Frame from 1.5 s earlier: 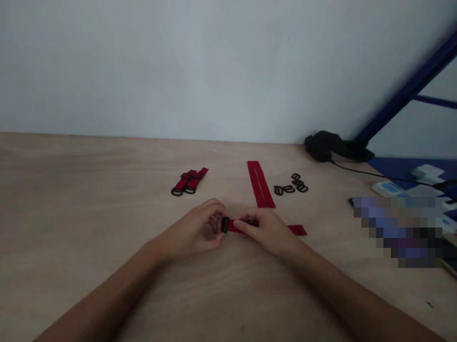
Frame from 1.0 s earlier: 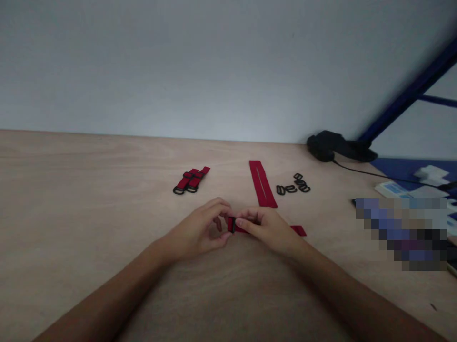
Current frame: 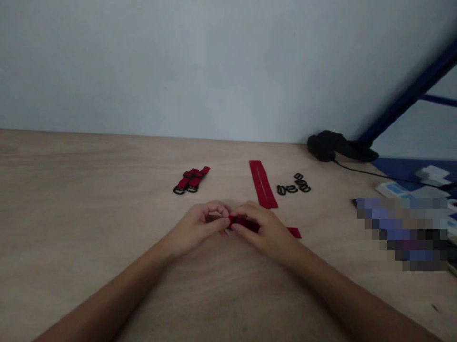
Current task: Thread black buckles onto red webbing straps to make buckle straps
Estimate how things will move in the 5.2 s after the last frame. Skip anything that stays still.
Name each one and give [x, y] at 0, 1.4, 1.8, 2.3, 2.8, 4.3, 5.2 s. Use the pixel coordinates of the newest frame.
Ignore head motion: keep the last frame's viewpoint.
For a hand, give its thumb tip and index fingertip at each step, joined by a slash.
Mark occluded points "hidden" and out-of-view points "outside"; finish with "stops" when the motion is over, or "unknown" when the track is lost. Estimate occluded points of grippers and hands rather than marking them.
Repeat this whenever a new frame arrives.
red webbing strap: [250, 225] [240, 231] [239, 231] [240, 224] [241, 224] [239, 230] [242, 227]
left hand: [233, 222]/[228, 223] [240, 239]/[242, 225] [236, 227]/[241, 222] [226, 221]/[225, 219] [220, 219]/[221, 221] [228, 230]/[227, 235] [217, 226]/[217, 234]
right hand: [234, 226]/[228, 219] [232, 223]/[243, 224] [233, 223]/[245, 218] [232, 230]/[226, 217] [231, 230]/[229, 216] [229, 236]/[230, 227] [236, 231]/[229, 222]

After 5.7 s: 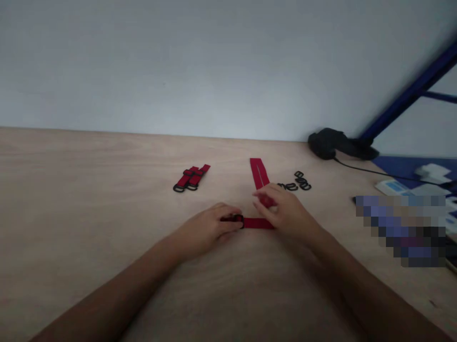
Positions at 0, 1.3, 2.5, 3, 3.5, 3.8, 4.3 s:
red webbing strap: [251, 223] [233, 221] [224, 222] [223, 223] [225, 221] [221, 224] [239, 225]
black slider buckle: [240, 221] [218, 222] hidden hidden hidden hidden hidden
black D-ring buckle: [281, 186] [281, 188] [250, 206] [235, 214] stops
left hand: [236, 233]/[248, 228] [220, 227]/[221, 224] [238, 226]/[245, 205] [237, 225]/[242, 209] [235, 226]/[241, 205] [237, 227]/[243, 211] [236, 227]/[241, 214]
right hand: [257, 201]/[252, 198] [282, 184]/[283, 189] [249, 208]/[259, 218] [249, 205]/[250, 217] [245, 218]/[251, 215] [240, 214]/[237, 211] [237, 214]/[244, 225]

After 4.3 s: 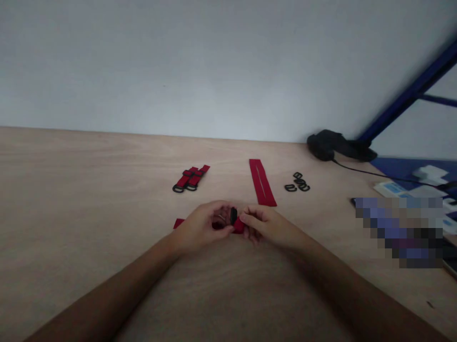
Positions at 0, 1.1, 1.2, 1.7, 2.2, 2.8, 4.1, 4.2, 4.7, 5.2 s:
black slider buckle: hidden hidden hidden hidden [228, 230] [225, 224] [232, 230] [234, 230] [234, 221] [224, 219]
black D-ring buckle: [233, 216] [240, 218] [241, 220] [247, 223] hidden hidden hidden hidden hidden hidden
left hand: [235, 228]/[240, 214] [236, 226]/[244, 226] [233, 225]/[237, 217] [225, 219]/[226, 215] [229, 223]/[227, 218] [222, 232]/[225, 228] [231, 232]/[233, 223] [233, 232]/[233, 221] [235, 224]/[233, 227] [225, 218]/[220, 224]
right hand: [236, 214]/[243, 225] [237, 229]/[235, 215] [241, 227]/[234, 216] [240, 229]/[241, 224] [235, 228]/[231, 221] [241, 227]/[230, 225] [237, 226]/[236, 224] [236, 227]/[236, 224] [238, 219]/[236, 217] [235, 231]/[227, 209]

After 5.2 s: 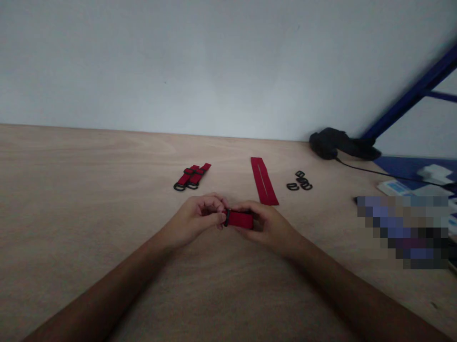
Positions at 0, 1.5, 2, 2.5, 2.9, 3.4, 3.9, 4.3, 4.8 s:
red webbing strap: [239, 219] [241, 223] [240, 218] [228, 219] [229, 221] [231, 220] [236, 226] [228, 219] [228, 219]
black slider buckle: [226, 218] [236, 224] [236, 219] [235, 219] [237, 222] [238, 223] [239, 225] [237, 219] [238, 218]
left hand: [228, 216]/[222, 223] [238, 233]/[241, 216] [238, 227]/[245, 209] [239, 231]/[242, 216] [239, 234]/[242, 217] [237, 223]/[234, 217] [242, 228]/[242, 221] [240, 230]/[245, 213] [240, 224]/[244, 212]
right hand: [237, 230]/[229, 208] [244, 220]/[246, 223] [241, 214]/[244, 210] [240, 218]/[238, 213] [243, 221]/[243, 220] [241, 223]/[245, 216] [242, 220]/[250, 217] [243, 216]/[253, 212] [242, 214]/[251, 210]

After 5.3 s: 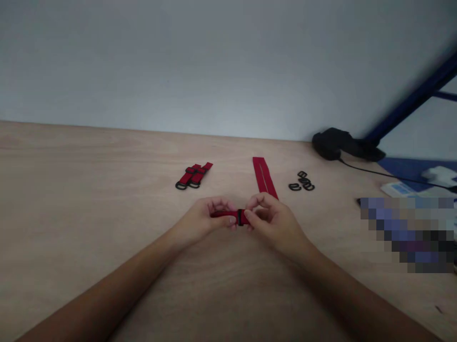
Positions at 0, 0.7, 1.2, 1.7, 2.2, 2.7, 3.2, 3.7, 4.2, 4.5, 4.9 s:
red webbing strap: [231, 216] [231, 214] [229, 215] [235, 219] [234, 220] [234, 225] [236, 224] [238, 213] [237, 218] stops
left hand: [238, 220]/[236, 213] [236, 217]/[234, 210] [238, 221]/[240, 213] [239, 221]/[234, 217] [239, 228]/[245, 218] [243, 233]/[245, 221] [244, 233]/[247, 221] [242, 226]/[240, 219] [242, 227]/[240, 219] [241, 229]/[241, 217] [238, 218]/[231, 210]
right hand: [243, 212]/[249, 210] [240, 212]/[245, 209] [240, 214]/[245, 217] [241, 219]/[237, 213] [242, 213]/[241, 213] [238, 217]/[248, 218] [241, 217]/[249, 219] [244, 217]/[247, 213] [243, 224]/[237, 222] [243, 220]/[241, 224] [243, 223]/[245, 211]

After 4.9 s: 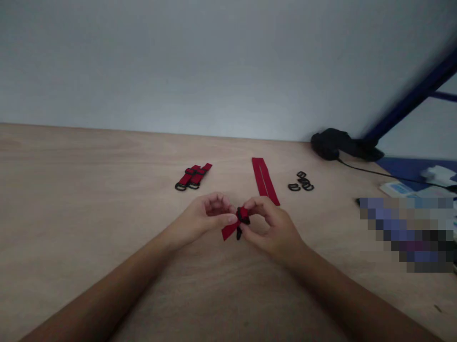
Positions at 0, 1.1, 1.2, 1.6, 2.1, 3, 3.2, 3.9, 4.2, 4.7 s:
red webbing strap: [239, 219] [237, 222] [236, 222] [233, 226] [237, 217] [240, 218] [240, 218] [237, 218] [239, 214] [227, 216]
black slider buckle: [243, 216] [238, 222] [237, 222] [235, 225] [245, 219] [243, 218] [244, 218] [241, 219] [244, 214] [227, 215]
black D-ring buckle: [239, 234] [233, 233] [234, 236] [242, 230] [252, 224] [263, 223] [263, 223] [254, 226] [250, 227] [244, 229]
left hand: [237, 219]/[230, 211] [234, 220]/[239, 221] [234, 221]/[238, 223] [231, 228]/[235, 230] [229, 214]/[221, 208] [236, 217]/[231, 213] [236, 214]/[229, 213] [235, 212]/[230, 216] [236, 211]/[228, 216] [220, 207]/[217, 199]
right hand: [242, 224]/[244, 212] [237, 227]/[227, 206] [235, 229]/[225, 208] [230, 237]/[229, 222] [238, 227]/[242, 213] [238, 230]/[235, 211] [239, 228]/[235, 213] [237, 228]/[234, 213] [240, 224]/[235, 208] [237, 238]/[238, 222]

